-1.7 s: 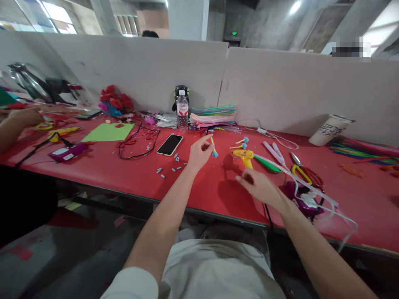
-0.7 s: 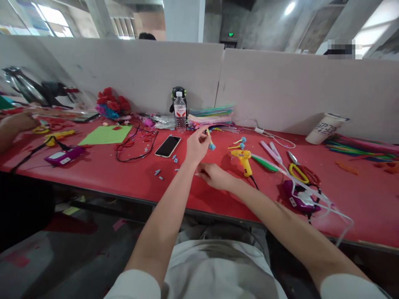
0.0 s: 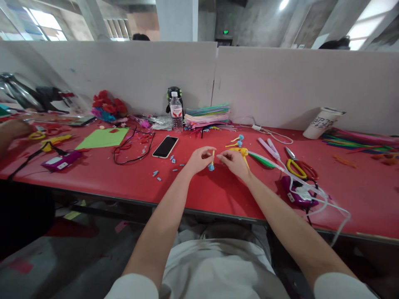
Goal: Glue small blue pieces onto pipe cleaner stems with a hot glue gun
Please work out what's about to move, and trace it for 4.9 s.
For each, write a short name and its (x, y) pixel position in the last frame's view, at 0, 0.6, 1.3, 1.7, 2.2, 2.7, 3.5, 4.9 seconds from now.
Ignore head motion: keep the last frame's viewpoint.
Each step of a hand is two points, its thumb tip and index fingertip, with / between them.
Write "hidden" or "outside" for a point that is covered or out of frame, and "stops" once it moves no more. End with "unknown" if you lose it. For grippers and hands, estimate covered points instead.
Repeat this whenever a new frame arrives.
right hand: (219, 155)/(220, 160) (219, 159)/(219, 162) (217, 158)/(219, 161) (218, 156)/(219, 160) (218, 161)/(218, 163) (216, 163)/(217, 164) (218, 160)/(218, 161) (221, 157)/(219, 158)

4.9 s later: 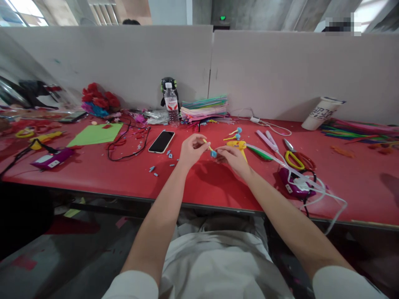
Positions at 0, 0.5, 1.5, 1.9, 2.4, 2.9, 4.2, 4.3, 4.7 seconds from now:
blue flower on yellow pipe cleaner stem: (212, 152) (213, 153) (214, 155) (213, 155) (212, 153) (213, 149) (212, 154) (211, 153) (205, 147)
left hand: (211, 144)/(207, 141) (212, 147)/(209, 143) (213, 148)/(210, 144) (214, 148)/(210, 144) (211, 145)/(207, 140) (210, 144)/(205, 143) (210, 155)/(209, 158) (209, 153)/(208, 157) (205, 148)/(203, 153)
right hand: (218, 151)/(216, 152) (216, 155)/(218, 154) (218, 155)/(218, 155) (217, 156)/(217, 155) (219, 152)/(219, 153) (217, 155)/(217, 151) (219, 157)/(213, 151) (219, 156)/(213, 151) (235, 164)/(247, 170)

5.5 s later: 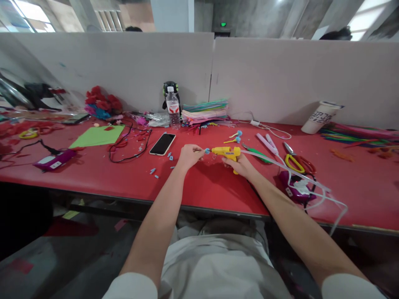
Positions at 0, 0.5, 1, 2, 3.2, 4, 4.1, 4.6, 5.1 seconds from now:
blue flower on yellow pipe cleaner stem: (206, 151) (207, 151) (207, 151) (207, 151) (227, 134) (215, 132) (209, 132) (212, 144) (217, 146)
yellow hot glue gun: (230, 154) (230, 154) (230, 154) (232, 153) (238, 149) stops
left hand: (204, 152)/(204, 155) (206, 152)/(205, 155) (206, 152)/(205, 156) (206, 151)/(205, 155) (224, 135)/(223, 139) (212, 133)/(212, 139) (208, 134)/(208, 139) (209, 146)/(209, 149) (212, 148)/(212, 150)
right hand: (223, 159)/(224, 161) (223, 159)/(226, 163) (223, 159)/(227, 164) (224, 158)/(226, 160) (179, 158)/(178, 159) (198, 167)/(195, 169) (204, 166)/(198, 168) (214, 155)/(215, 156) (215, 152)/(215, 154)

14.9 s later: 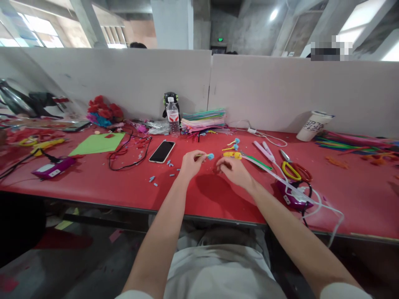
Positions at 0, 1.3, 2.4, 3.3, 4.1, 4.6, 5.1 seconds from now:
blue flower on yellow pipe cleaner stem: (209, 156) (201, 158) (203, 160) (203, 160) (202, 158) (200, 154) (195, 154)
yellow hot glue gun: (236, 155) (228, 163) (225, 166) (225, 165) (223, 166) (236, 158) (237, 159)
left hand: (206, 156)/(207, 157) (203, 153)/(201, 155) (204, 155)/(202, 155) (204, 154)/(202, 155) (203, 153)/(201, 154) (199, 147)/(197, 149) (193, 147)/(193, 148)
right hand: (221, 167)/(217, 168) (219, 166)/(221, 171) (216, 169)/(218, 173) (216, 168)/(218, 173) (215, 170)/(214, 171) (229, 161)/(231, 161) (236, 177)/(245, 173)

